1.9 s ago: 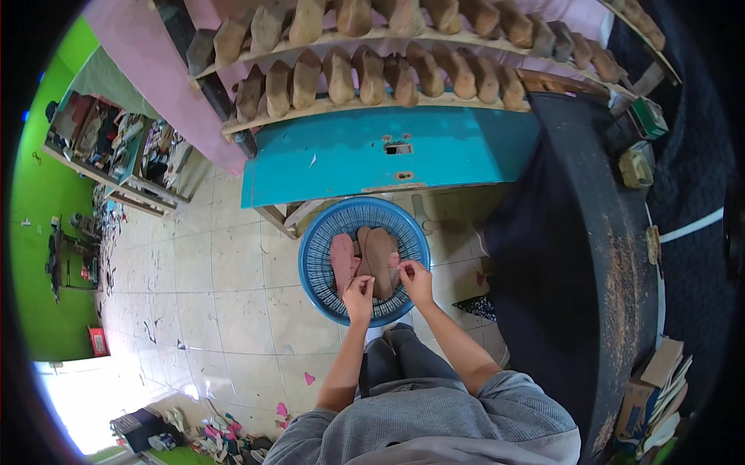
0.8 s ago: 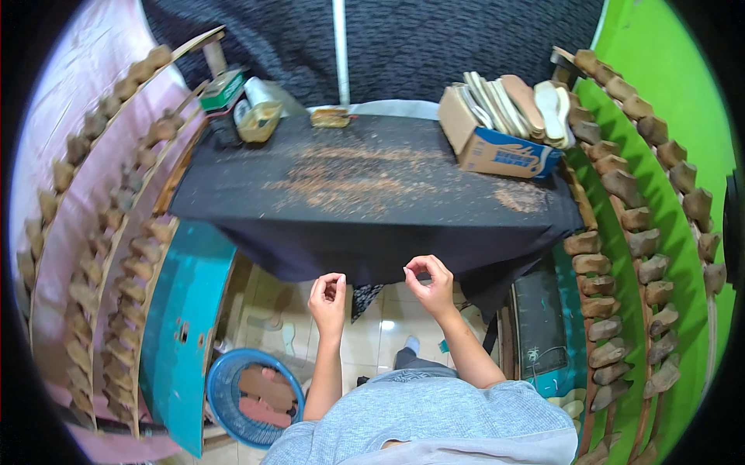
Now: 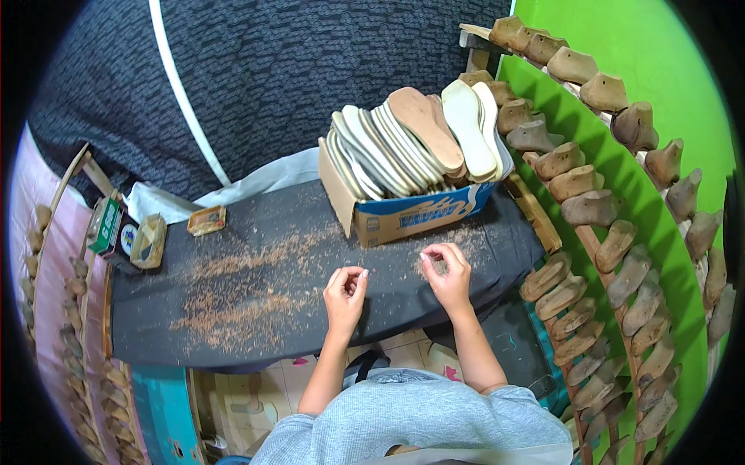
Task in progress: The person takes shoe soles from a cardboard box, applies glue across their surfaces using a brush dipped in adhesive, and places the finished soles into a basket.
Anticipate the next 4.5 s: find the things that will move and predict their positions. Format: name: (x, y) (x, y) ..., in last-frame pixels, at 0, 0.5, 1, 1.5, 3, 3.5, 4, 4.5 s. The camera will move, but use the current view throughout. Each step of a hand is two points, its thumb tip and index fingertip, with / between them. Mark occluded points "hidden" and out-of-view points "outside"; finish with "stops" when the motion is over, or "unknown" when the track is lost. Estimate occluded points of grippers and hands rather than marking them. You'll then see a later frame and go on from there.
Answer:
tan shoe sole: (424, 127) (421, 128) (418, 132) (325, 196) (189, 291) (193, 294) (200, 282) (202, 285)
red-handled glue brush: (212, 220) (212, 220) (212, 220) (212, 220) (227, 221) (219, 217) (180, 256) (183, 269)
left hand: (364, 272)/(361, 274) (383, 224)/(381, 226) (377, 231)/(375, 233) (336, 257)/(328, 244) (172, 303)/(194, 289) (175, 306)/(198, 292) (181, 293)/(208, 285) (179, 292)/(205, 281)
right hand: (424, 257)/(428, 252) (440, 168)/(447, 151) (429, 168)/(436, 142) (370, 235)/(369, 203) (229, 233)/(230, 212) (217, 224)/(212, 214) (189, 266)/(169, 251) (190, 278)/(172, 264)

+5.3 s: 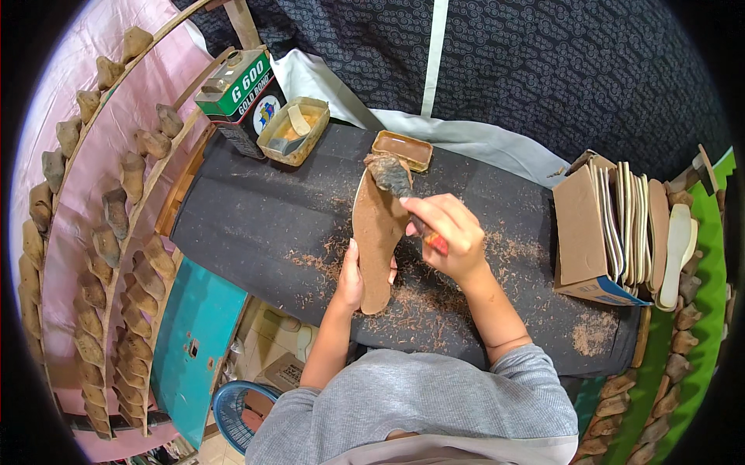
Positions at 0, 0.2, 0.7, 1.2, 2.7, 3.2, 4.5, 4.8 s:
tan shoe sole: (377, 234) (378, 232) (375, 230) (361, 228) hidden (363, 232) (359, 222) (358, 225)
red-handled glue brush: (412, 208) (434, 192) (427, 198) (407, 234) (430, 159) (427, 188) (401, 232) (397, 250)
left hand: (347, 236)/(389, 249) (346, 238)/(389, 246) (342, 235)/(387, 244) (332, 230)/(377, 238) unknown
right hand: (422, 225)/(408, 198) (435, 213)/(429, 184) (433, 214)/(428, 189) (413, 249)/(402, 229) (436, 160)/(429, 148) (430, 199)/(425, 181) (409, 242)/(400, 221) (403, 266)/(392, 243)

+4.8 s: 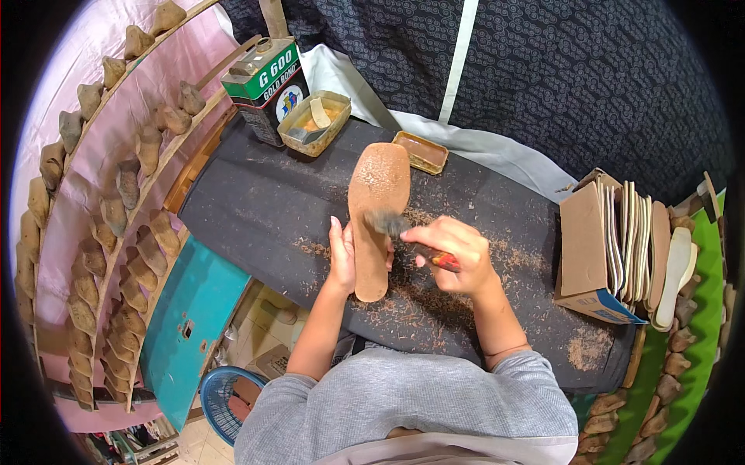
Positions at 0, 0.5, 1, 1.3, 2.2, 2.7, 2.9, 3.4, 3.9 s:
tan shoe sole: (372, 217) (375, 210) (368, 208) (352, 205) (349, 216) (352, 197) (348, 186) (338, 180) (324, 185)
red-handled glue brush: (413, 239) (408, 236) (402, 246) (401, 270) (440, 159) (413, 214) (397, 248) (404, 272) (406, 284)
left hand: (330, 215)/(384, 219) (323, 215)/(380, 211) (306, 221)/(364, 203) (305, 214)/(359, 203) (325, 223)/(360, 217) (322, 207)/(364, 197) (322, 200)/(364, 193) (313, 199)/(357, 188) (301, 193)/(341, 178)
right hand: (415, 258)/(408, 234) (409, 255)/(398, 231) (407, 271)/(395, 247) (414, 283)/(396, 265) (450, 164)/(443, 149) (419, 225)/(410, 203) (403, 270)/(395, 241) (409, 291)/(400, 265) (413, 300)/(401, 277)

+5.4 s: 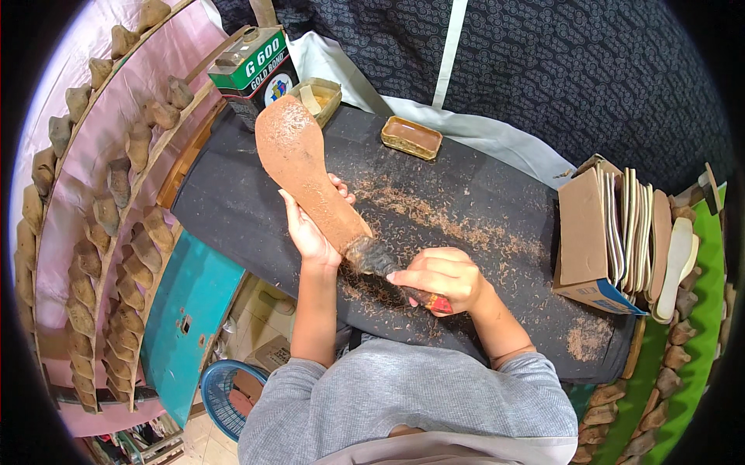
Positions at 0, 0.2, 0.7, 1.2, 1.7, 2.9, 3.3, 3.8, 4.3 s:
tan shoe sole: (309, 178) (303, 179) (303, 180) (310, 178) (340, 178) (325, 177) (325, 177) (351, 185) (375, 190)
red-handled glue brush: (400, 278) (405, 277) (407, 275) (422, 249) (410, 240) (421, 264) (419, 266) (408, 256) (416, 214)
left hand: (283, 190)/(320, 170) (278, 193)/(318, 172) (278, 194)/(316, 171) (282, 190)/(322, 171) (310, 186)/(350, 172) (295, 185)/(336, 171) (300, 185)/(338, 170) (321, 194)/(361, 186) (342, 196)/(383, 190)
right hand: (406, 295)/(396, 274) (417, 293)/(403, 275) (420, 292)/(405, 274) (425, 271)/(418, 251) (415, 261)/(410, 239) (429, 275)/(418, 259) (430, 280)/(416, 260) (419, 270)/(405, 250) (421, 233)/(413, 212)

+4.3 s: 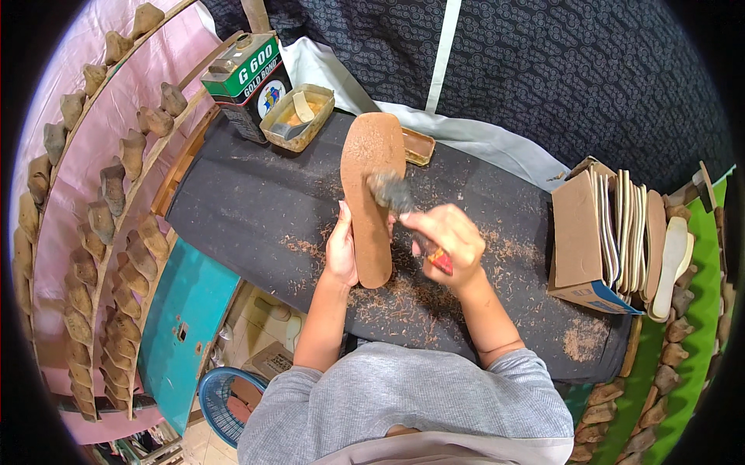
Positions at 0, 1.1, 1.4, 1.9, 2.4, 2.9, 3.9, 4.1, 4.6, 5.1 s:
tan shoe sole: (370, 196) (373, 200) (364, 202) (356, 194) (346, 191) (330, 183) (318, 181) (318, 177) (348, 197) (344, 209)
red-handled glue brush: (411, 221) (440, 203) (417, 251) (404, 267) (399, 257) (410, 267) (408, 277) (416, 266) (437, 144) (424, 156)
left hand: (337, 203)/(378, 197) (338, 206)/(380, 206) (328, 202)/(369, 198) (324, 199)/(362, 196) (315, 194)/(353, 189) (303, 188)/(342, 181) (289, 188)/(329, 174) (292, 187)/(330, 173) (320, 203)/(359, 199) (317, 217)/(356, 211)
right hand: (416, 239)/(408, 219) (442, 223)/(437, 200) (426, 267)/(416, 249) (409, 281)/(399, 264) (403, 276)/(397, 257) (412, 289)/(406, 268) (410, 297)/(403, 278) (421, 284)/(413, 266) (445, 157)/(437, 142) (429, 170)/(423, 148)

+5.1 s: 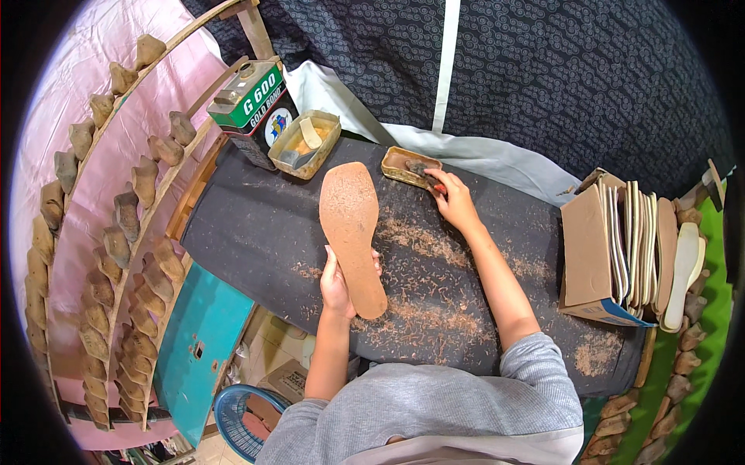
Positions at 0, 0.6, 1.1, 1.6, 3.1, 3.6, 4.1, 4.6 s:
tan shoe sole: (352, 237) (393, 248) (383, 275) (347, 379) outside (228, 444) (249, 412) (261, 400)
left hand: (326, 246)/(363, 239) (355, 251)/(397, 248) (375, 329)/(343, 288) (368, 410)/(323, 382) outside (258, 458)/(230, 456) (258, 431)/(240, 422) (258, 417)/(249, 407)
right hand: (437, 192)/(429, 171) (430, 226)/(431, 208) (409, 269)/(414, 249) (371, 365)/(371, 343) outside (225, 435)/(223, 429) (258, 400)/(252, 387) (274, 392)/(267, 380)

